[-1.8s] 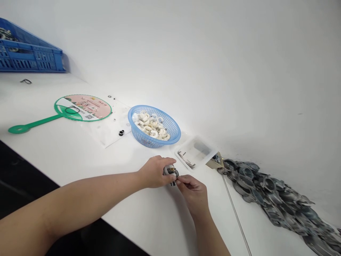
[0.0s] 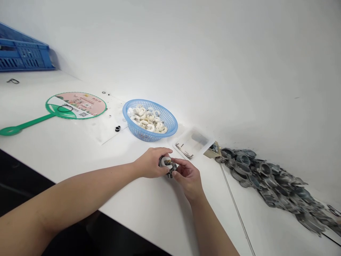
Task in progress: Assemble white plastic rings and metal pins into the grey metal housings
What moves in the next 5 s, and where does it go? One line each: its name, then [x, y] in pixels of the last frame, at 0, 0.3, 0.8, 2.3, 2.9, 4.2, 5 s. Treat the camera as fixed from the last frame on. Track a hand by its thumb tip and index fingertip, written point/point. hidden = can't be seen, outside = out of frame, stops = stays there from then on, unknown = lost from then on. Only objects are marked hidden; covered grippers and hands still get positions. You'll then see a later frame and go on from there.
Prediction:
right hand: [172, 170]/[173, 160] [172, 169]/[173, 160] [172, 169]/[173, 161] [176, 168]/[181, 163] [175, 167]/[180, 163] [175, 171]/[179, 159] [176, 169]/[179, 158]

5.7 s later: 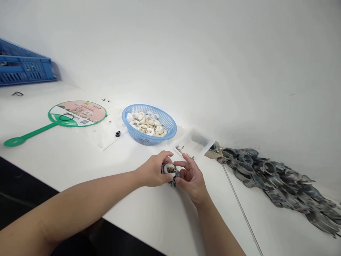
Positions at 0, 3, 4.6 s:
grey metal housing with white ring: [170, 172] [211, 185] [307, 248]
left hand: [172, 177]/[174, 156] [167, 184]/[165, 185] [161, 186]/[161, 183]
right hand: [176, 176]/[183, 155] [205, 188]/[227, 172] [304, 240]/[314, 244]

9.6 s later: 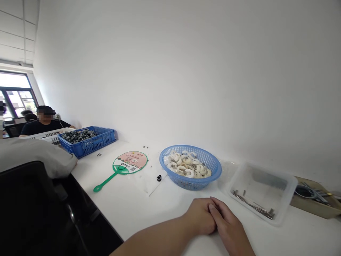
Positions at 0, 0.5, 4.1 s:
left hand: [217, 218]/[222, 218] [216, 217]/[221, 220] [225, 210]/[218, 223]
right hand: [211, 203]/[208, 197] [212, 205]/[209, 199] [208, 215]/[204, 208]

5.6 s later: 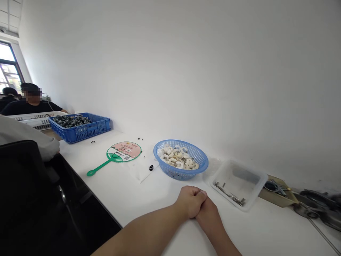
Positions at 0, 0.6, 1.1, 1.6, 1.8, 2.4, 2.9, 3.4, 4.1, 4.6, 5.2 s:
grey metal housing: hidden hidden hidden hidden hidden [115, 150] [127, 153] [193, 207] [203, 207] [195, 204] [194, 205]
left hand: [204, 194]/[201, 203] [205, 196]/[203, 206] [205, 195]/[205, 205] [201, 192]/[201, 198] [176, 178]/[173, 184] [119, 154]/[109, 146] [130, 161]/[125, 148] [193, 226]/[196, 190] [206, 221]/[200, 191] [198, 212]/[195, 196] [192, 216]/[192, 189]
right hand: [193, 199]/[190, 192] [193, 201]/[189, 195] [192, 200]/[189, 194] [191, 196]/[189, 188] [189, 192]/[190, 185] [189, 191]/[191, 185] [191, 197]/[192, 188] [201, 238]/[189, 194] [201, 214]/[207, 212] [197, 214]/[201, 194] [194, 218]/[197, 196]

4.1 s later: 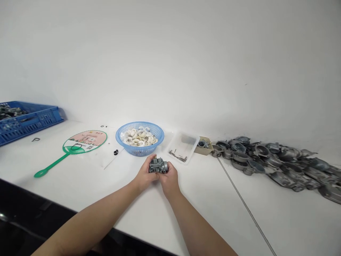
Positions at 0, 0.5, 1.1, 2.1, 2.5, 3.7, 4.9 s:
left hand: [159, 175]/[157, 156] [155, 171]/[154, 161] [152, 175]/[152, 156] [139, 144]/[146, 144] [135, 142]/[142, 142] [146, 164]/[153, 161] [149, 151]/[151, 162]
right hand: [156, 172]/[161, 169] [154, 173]/[157, 158] [152, 177]/[155, 160] stops

